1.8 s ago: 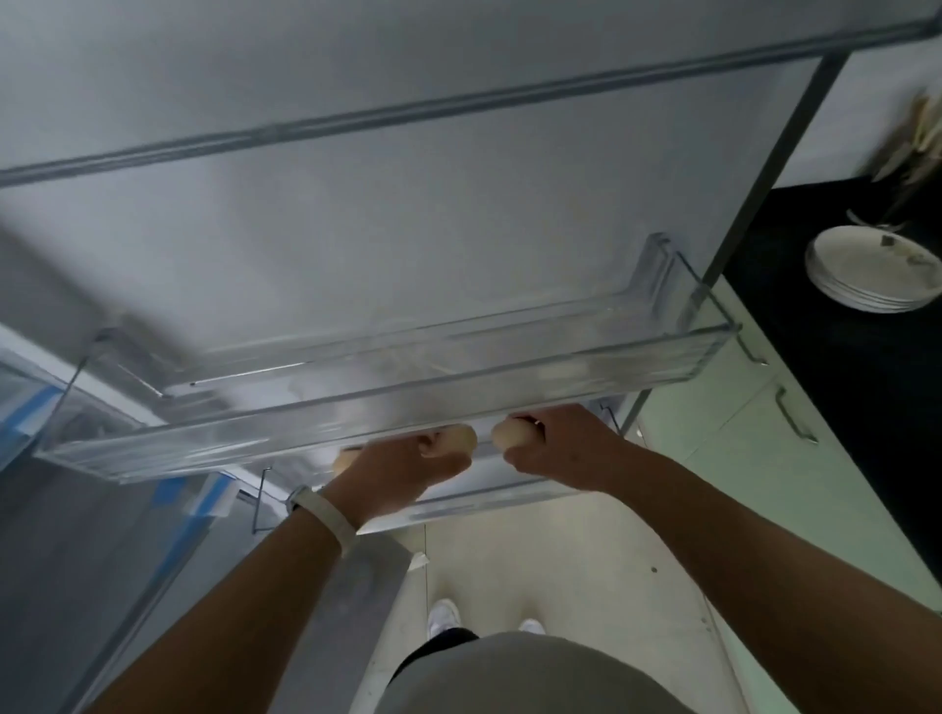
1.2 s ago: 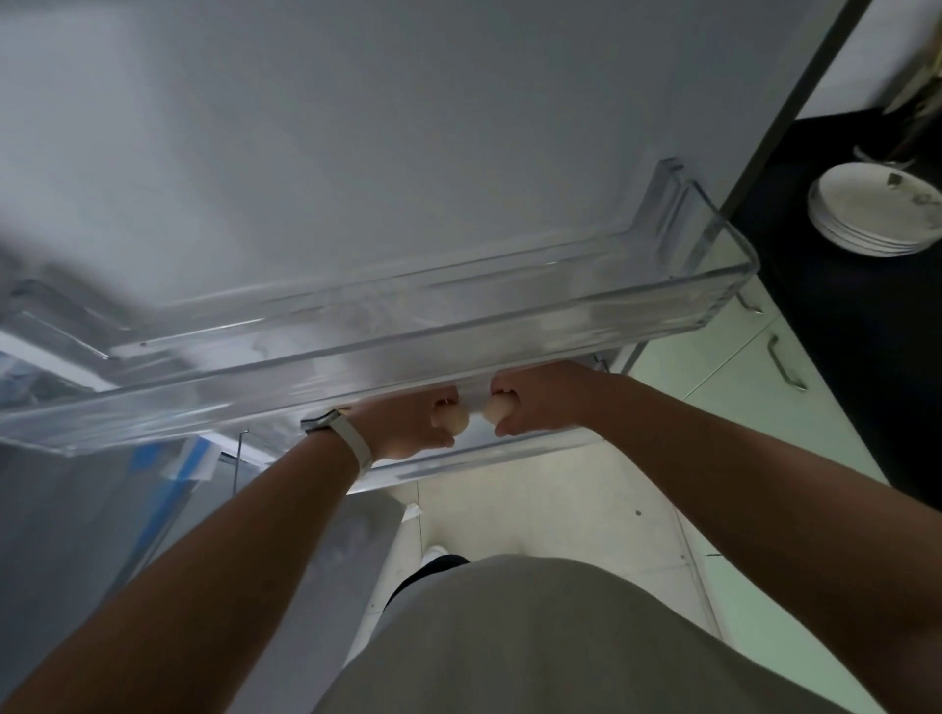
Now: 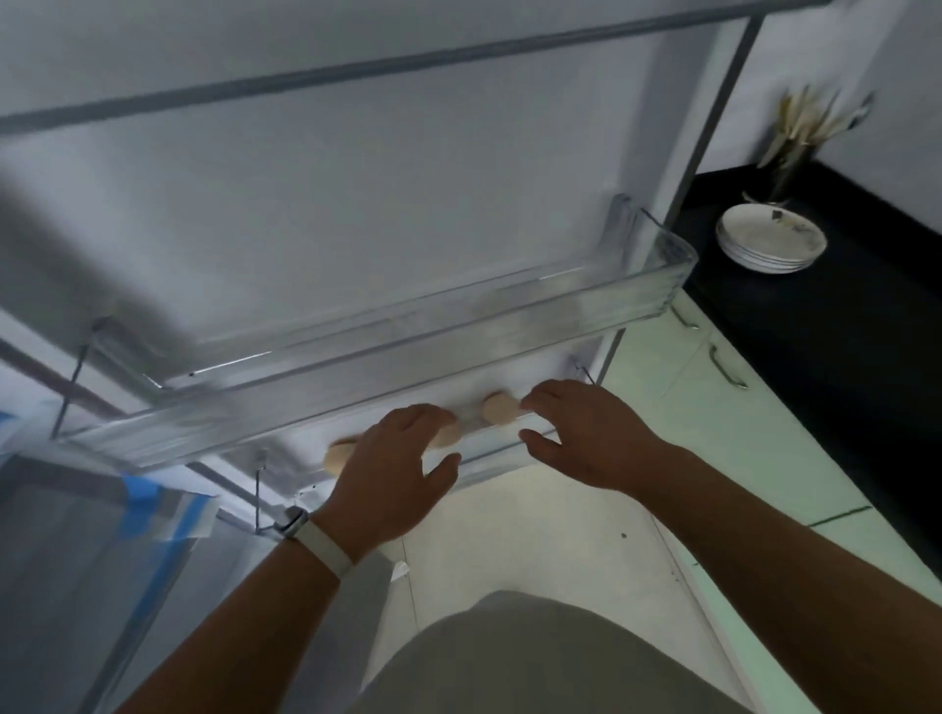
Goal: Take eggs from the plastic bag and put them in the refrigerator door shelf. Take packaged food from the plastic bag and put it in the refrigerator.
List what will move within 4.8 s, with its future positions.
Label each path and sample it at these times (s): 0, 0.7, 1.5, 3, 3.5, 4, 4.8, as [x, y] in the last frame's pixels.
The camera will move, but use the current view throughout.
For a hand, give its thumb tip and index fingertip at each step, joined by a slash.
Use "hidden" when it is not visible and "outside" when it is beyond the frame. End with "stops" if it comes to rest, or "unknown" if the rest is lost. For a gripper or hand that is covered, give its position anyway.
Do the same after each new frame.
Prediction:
left hand: [456, 454]/[452, 420] [487, 666]/[504, 606] unknown
right hand: [524, 434]/[524, 409] [564, 709]/[594, 662] unknown

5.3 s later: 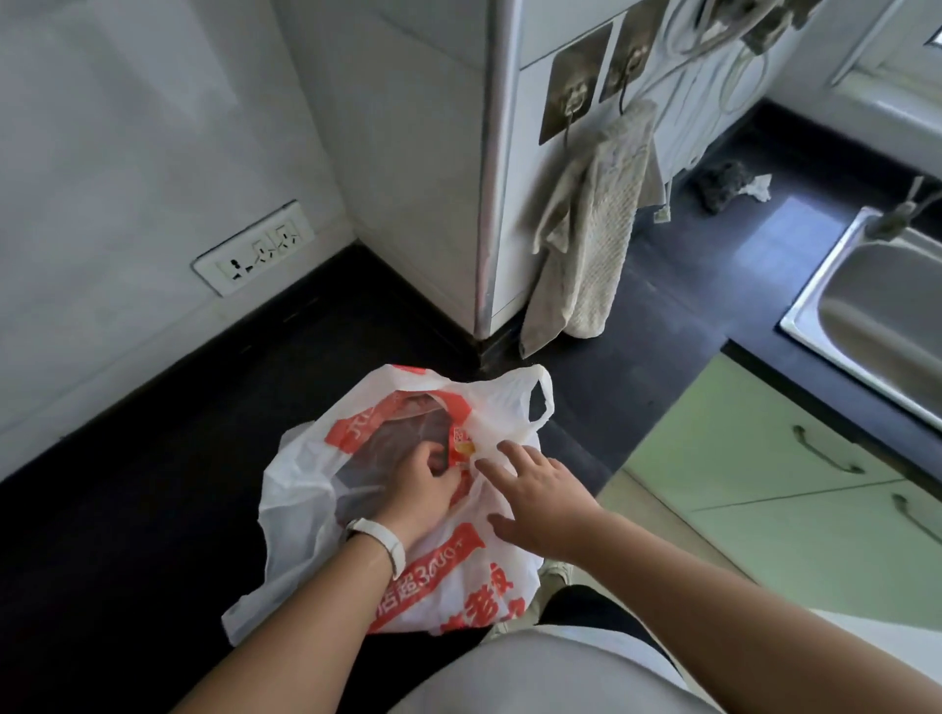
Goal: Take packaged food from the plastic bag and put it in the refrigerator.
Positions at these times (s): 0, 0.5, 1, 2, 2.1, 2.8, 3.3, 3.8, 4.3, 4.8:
red food packet: [461, 453] [472, 465] [459, 473] [416, 470] [438, 468] [436, 687] outside hidden hidden hidden
left hand: [464, 461]/[459, 461] [468, 462]/[474, 466] [459, 460]/[451, 457] [386, 454]/[391, 434] [404, 452]/[410, 429] [434, 677]/[360, 673] outside unknown
right hand: [488, 515]/[477, 455] [502, 506]/[491, 461] [503, 508]/[497, 468] [463, 422]/[447, 395] [461, 411]/[444, 376] [451, 643]/[412, 588] outside unknown

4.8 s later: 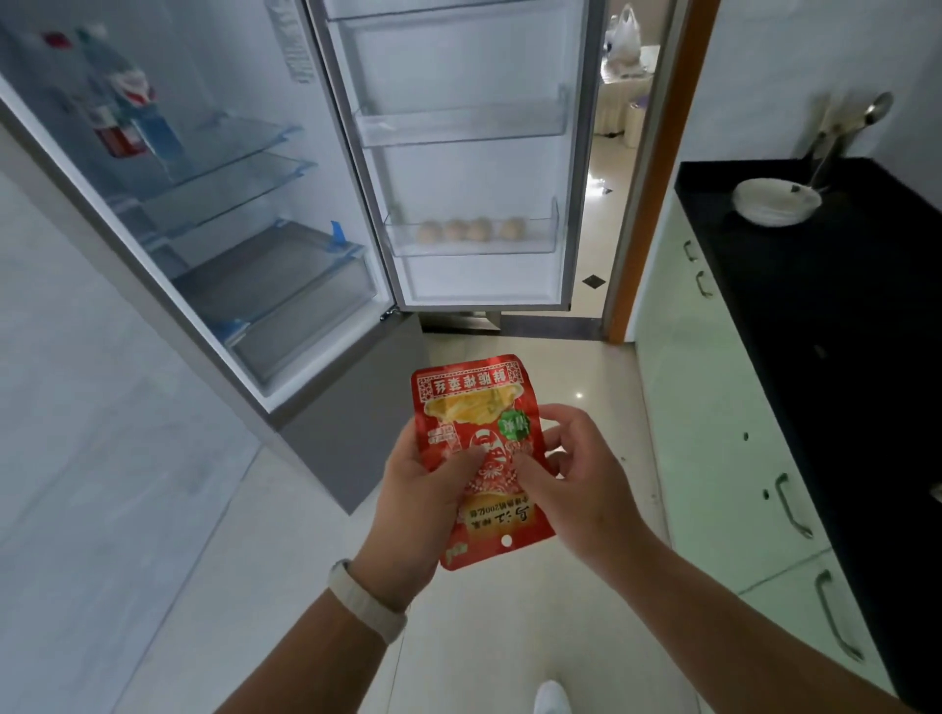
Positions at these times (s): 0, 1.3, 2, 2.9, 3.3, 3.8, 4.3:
red food packet: [483, 459] [263, 285] [265, 276] [286, 281] [287, 284] [281, 281] [261, 276]
left hand: [482, 443]/[467, 413] [245, 263]/[241, 258] [253, 257]/[250, 258] [279, 273]/[268, 270] [286, 286]/[271, 278] [290, 287]/[275, 282] [271, 283]/[253, 277]
right hand: [507, 443]/[529, 414] [263, 270]/[271, 255] [267, 252]/[275, 248] [289, 262]/[297, 263] [299, 276]/[295, 270] [298, 281]/[287, 270] [282, 276]/[271, 265]

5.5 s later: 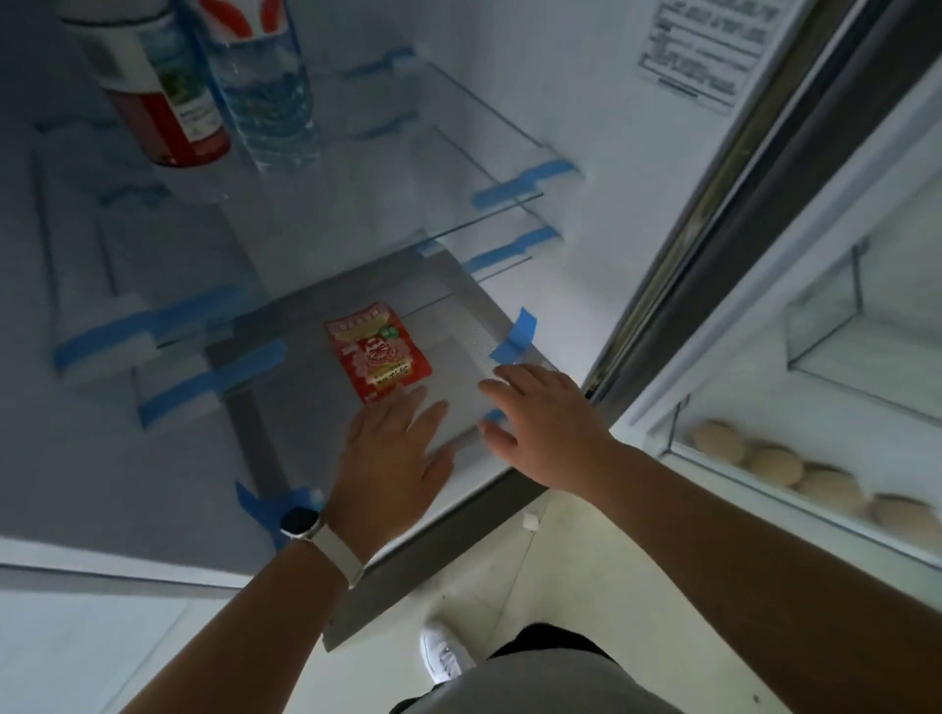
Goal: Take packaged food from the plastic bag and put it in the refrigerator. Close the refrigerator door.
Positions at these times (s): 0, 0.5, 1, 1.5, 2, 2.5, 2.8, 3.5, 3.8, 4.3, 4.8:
gray refrigerator door: [854, 309] [854, 309] [854, 309] [854, 309] [854, 309] [854, 309] outside [887, 276] [866, 283] [864, 343] [729, 428]
left hand: [447, 446]/[435, 411] [619, 514]/[602, 465] outside outside outside outside outside outside unknown
right hand: [480, 423]/[485, 387] [677, 522]/[671, 478] outside outside outside outside outside outside outside outside unknown

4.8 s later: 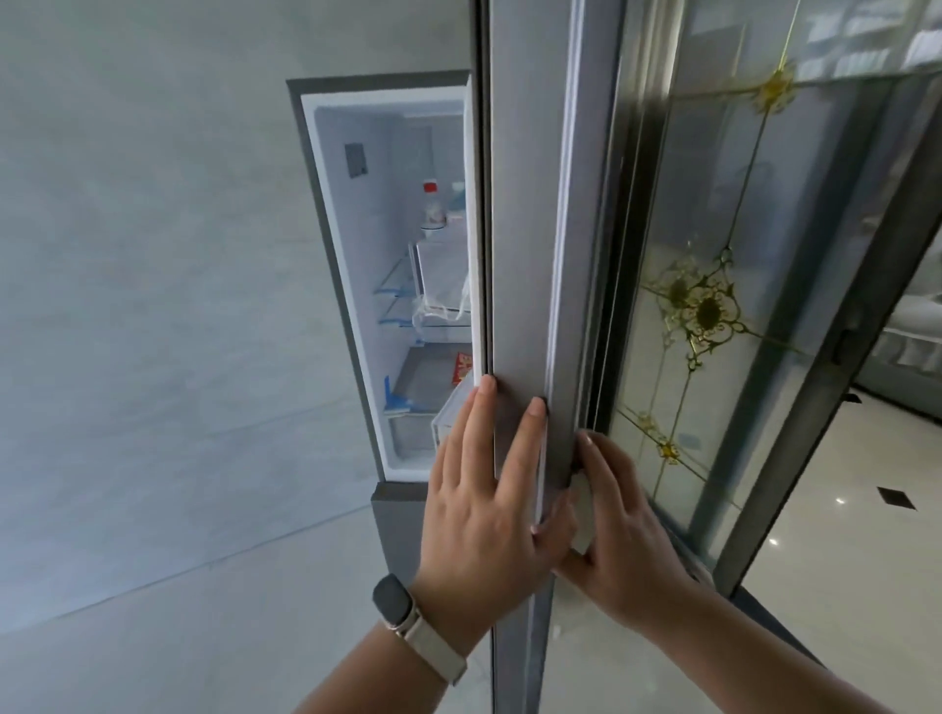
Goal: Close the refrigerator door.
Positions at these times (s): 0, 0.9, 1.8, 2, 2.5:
gray refrigerator door: [523, 353] [456, 297] [445, 280] [462, 267] [482, 263]
left hand: [568, 486]/[529, 397] [354, 393]/[304, 341] [337, 332]/[290, 292] [340, 321]/[298, 282] [348, 300]/[314, 266]
right hand: [529, 539]/[574, 431] [377, 382]/[377, 339] [380, 323]/[370, 298] [382, 316]/[372, 292] [381, 313]/[373, 280]

